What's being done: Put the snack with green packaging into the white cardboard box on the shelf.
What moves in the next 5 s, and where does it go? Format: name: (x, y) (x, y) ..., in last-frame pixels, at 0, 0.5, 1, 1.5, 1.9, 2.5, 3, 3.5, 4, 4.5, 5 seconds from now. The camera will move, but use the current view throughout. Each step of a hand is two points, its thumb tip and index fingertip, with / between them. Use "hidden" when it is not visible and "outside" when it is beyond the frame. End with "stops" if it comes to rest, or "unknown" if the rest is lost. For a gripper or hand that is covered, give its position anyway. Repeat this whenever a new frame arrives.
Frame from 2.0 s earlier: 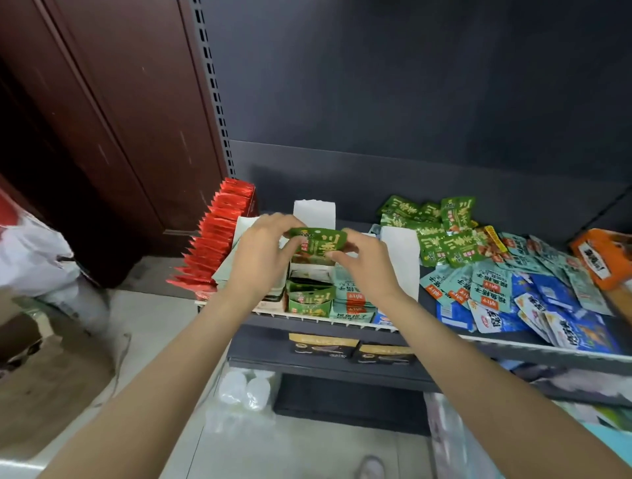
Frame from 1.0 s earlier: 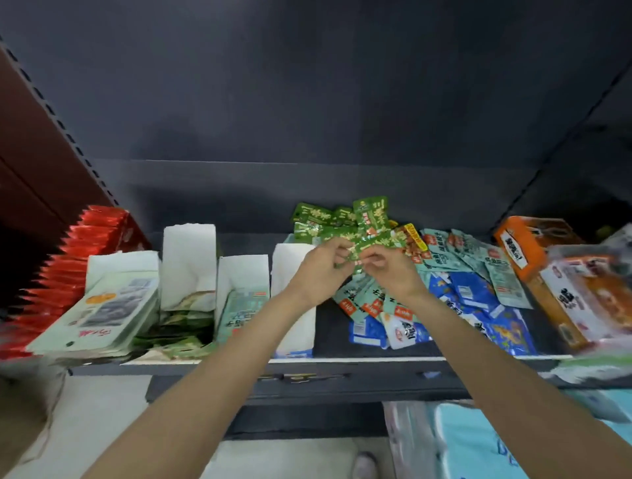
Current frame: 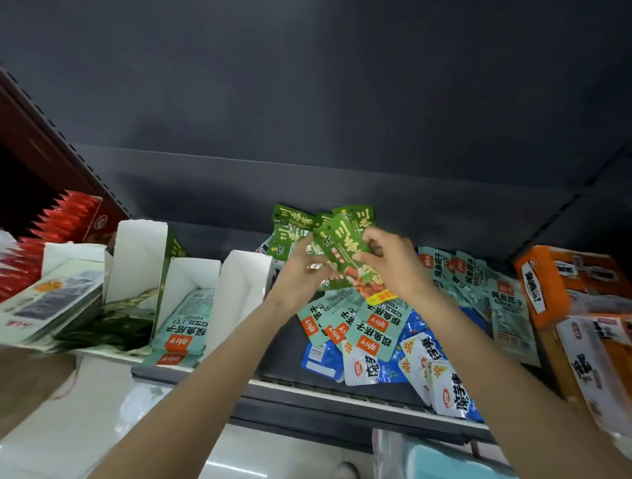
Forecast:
green snack packet: (351, 255) (159, 247) (108, 286) (142, 301) (138, 297) (138, 297) (138, 297) (138, 297) hidden hidden hidden
green snack packet: hidden hidden (315, 266) (315, 266) (315, 266) (343, 259) (283, 232) (101, 254) (141, 289) (137, 293) (137, 293)
green snack packet: hidden hidden hidden hidden hidden hidden hidden hidden (302, 253) (302, 253) (325, 253)
left hand: (335, 264)/(313, 232) (115, 233)/(110, 238) (47, 280)/(57, 275) (111, 286)/(131, 278) (295, 283)/(304, 264) (326, 261)/(323, 263) (245, 210)/(249, 218) (16, 235)/(38, 235) (66, 279)/(102, 276) (196, 271)/(216, 259) (321, 271)/(299, 260)
right hand: (351, 254)/(365, 253) (166, 253)/(161, 249) (103, 298)/(110, 298) (139, 289)/(137, 292) (328, 275)/(320, 271) (362, 276)/(367, 236) (293, 241)/(303, 233) (104, 265)/(119, 272) (132, 296)/(134, 295) (256, 272)/(245, 259) (349, 278)/(353, 240)

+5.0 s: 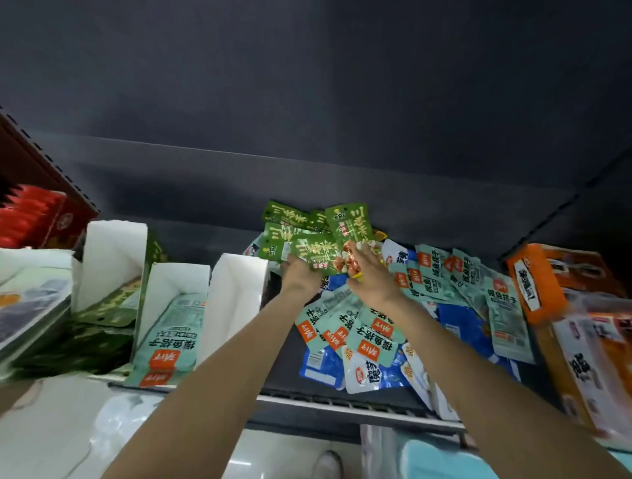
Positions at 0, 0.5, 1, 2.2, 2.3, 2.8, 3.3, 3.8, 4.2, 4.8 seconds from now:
green snack packet: (320, 252) (326, 258) (242, 243) hidden hidden (110, 302) (110, 302) (110, 302) (110, 302) hidden
green snack packet: (351, 227) (351, 227) (351, 227) (351, 227) (351, 227) (343, 244) (338, 252) (228, 226) (57, 262) (103, 287)
left hand: (317, 272)/(292, 260) (296, 259)/(295, 255) (195, 233)/(206, 227) (115, 308)/(134, 284) (150, 286)/(167, 272) (324, 265)/(305, 241) (326, 236)/(323, 238) (176, 223)/(187, 245) outside (13, 284)/(49, 278)
right hand: (347, 279)/(351, 238) (348, 275)/(353, 239) (251, 246)/(259, 237) (162, 299)/(145, 282) (213, 282)/(198, 270) (344, 269)/(365, 235) (343, 253)/(352, 249) (245, 235)/(249, 231) (71, 275)/(84, 279) (118, 293)/(118, 297)

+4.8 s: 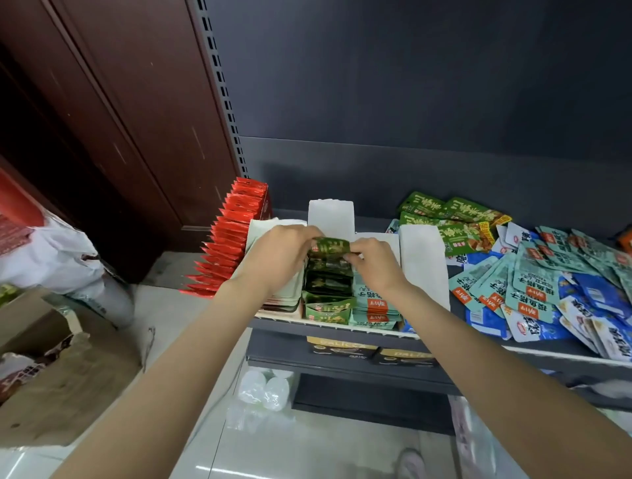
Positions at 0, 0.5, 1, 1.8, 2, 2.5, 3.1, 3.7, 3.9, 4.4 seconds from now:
green snack packet: (331, 248) (329, 261) (329, 261) (329, 261) (329, 261) hidden hidden hidden hidden hidden
green snack packet: (464, 237) (464, 237) (464, 236) (413, 192) (352, 207) (333, 239) (332, 249) (331, 258) stops
green snack packet: (475, 212) (475, 212) (475, 212) (475, 212) (475, 212) (475, 212) (475, 212) (475, 212) (465, 215) (490, 195)
left hand: (309, 234)/(324, 233) (450, 229)/(454, 219) (457, 240)/(447, 246) (398, 183)/(403, 183) (330, 194)/(335, 195) (302, 234)/(319, 225) (365, 233)/(373, 225) (466, 241)/(446, 217) (456, 248)/(437, 225) (479, 198)/(467, 192)
right hand: (347, 251)/(341, 256) (466, 233)/(454, 224) (484, 257)/(478, 232) (421, 197)/(431, 196) (364, 210)/(371, 213) (343, 243)/(340, 244) (404, 240)/(385, 229) (489, 224)/(488, 200) (484, 219)/(478, 211) (511, 189)/(509, 194)

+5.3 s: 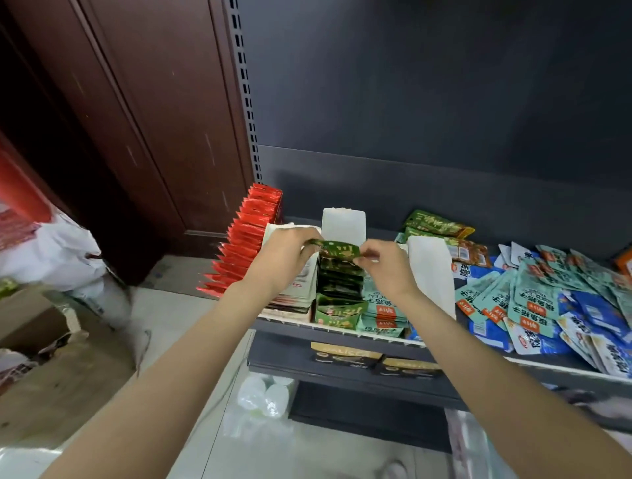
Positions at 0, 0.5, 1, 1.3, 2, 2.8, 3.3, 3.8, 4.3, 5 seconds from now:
green snack packet: (338, 250) (340, 256) (342, 262) (342, 262) (342, 262) hidden hidden hidden hidden hidden
green snack packet: hidden hidden (457, 245) (448, 247) (475, 203) (343, 251) (348, 260) (342, 259) stops
green snack packet: hidden hidden hidden hidden hidden (466, 248) (466, 248) (466, 248) (452, 246) (485, 215)
white cardboard box with blue sides: (432, 277) (432, 277) (432, 277) (432, 277) (432, 277) (432, 277) (432, 277) (432, 277) (445, 304) (463, 295)
left hand: (316, 243)/(323, 243) (390, 247)/(399, 236) (475, 262)/(457, 245) (461, 267)/(438, 245) (471, 213)/(447, 188) (324, 251)/(324, 251) (334, 260)/(340, 255) (455, 242)/(455, 229) (465, 260)/(455, 245) (459, 240)/(455, 236)
right hand: (354, 258)/(351, 258) (434, 245)/(422, 236) (480, 254)/(478, 241) (463, 260)/(450, 239) (495, 227)/(485, 236) (356, 256)/(349, 243) (382, 266)/(369, 257) (475, 244)/(463, 239) (457, 260)/(452, 237) (493, 238)/(484, 233)

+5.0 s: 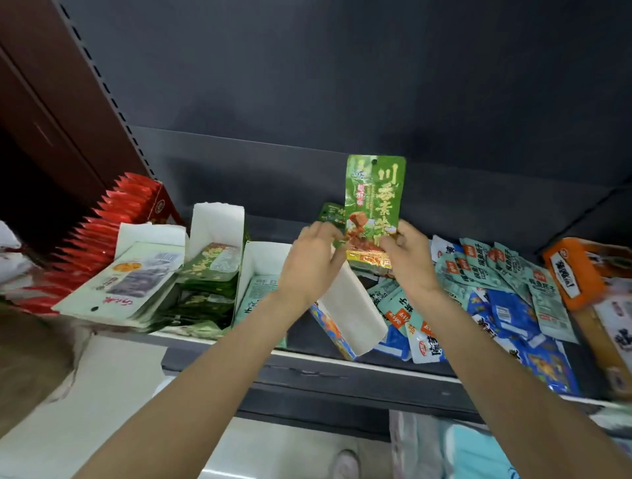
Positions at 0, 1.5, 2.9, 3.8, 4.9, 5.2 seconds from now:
green snack packet: (372, 212) (194, 264) (194, 264) hidden hidden hidden
green snack packet: (355, 240) (355, 240) (310, 209) (211, 266) (209, 259) (209, 259)
green snack packet: (333, 214) (333, 214) (333, 214) (333, 214) (341, 225) (345, 227)
left hand: (341, 241)/(340, 236) (332, 244)/(340, 231) (291, 172)/(289, 168) (194, 273)/(211, 269) (317, 242)/(314, 241) (318, 243)/(317, 243)
right hand: (381, 238)/(372, 233) (380, 252)/(369, 239) (338, 232)/(334, 231) (229, 282)/(216, 271) (358, 226)/(357, 219) (370, 223)/(361, 217)

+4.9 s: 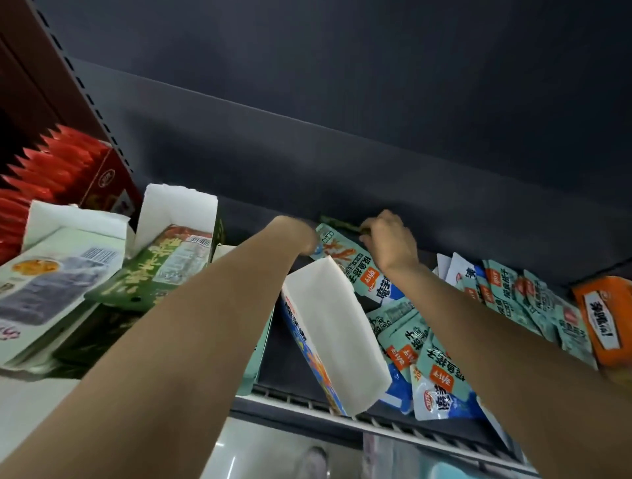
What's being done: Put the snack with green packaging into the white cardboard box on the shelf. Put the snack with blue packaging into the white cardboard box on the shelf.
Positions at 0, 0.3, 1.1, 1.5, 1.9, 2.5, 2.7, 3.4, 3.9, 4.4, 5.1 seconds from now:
green snack packet: (344, 226) (349, 231) (186, 226) (168, 267) (159, 263) stops
light teal snack packet: (351, 262) (351, 262) (351, 262) (351, 262) (351, 262) (347, 258) (339, 252) (337, 243) (222, 317) (248, 347) (233, 344)
white cardboard box with blue sides: (334, 334) (334, 334) (334, 334) (334, 334) (334, 334) (346, 341) (335, 335) (314, 348) (314, 348) (314, 348) (323, 317)
left hand: (312, 245)/(309, 241) (313, 247)/(311, 245) (97, 235)/(75, 213) (80, 304)/(121, 279) (213, 309)/(238, 269) (303, 280)/(320, 230) (298, 272)/(332, 223) (274, 268)/(281, 220) (203, 312)/(217, 282) (200, 363)/(226, 331) (376, 402)/(371, 302)
right hand: (365, 231)/(365, 222) (382, 232)/(372, 223) (208, 254)/(202, 265) (163, 303)/(151, 285) (295, 311)/(268, 287) (359, 285)/(376, 250) (350, 280)/(368, 244) (372, 250)/(376, 249) (223, 316)/(216, 298) (275, 368)/(255, 335) (383, 368)/(393, 316)

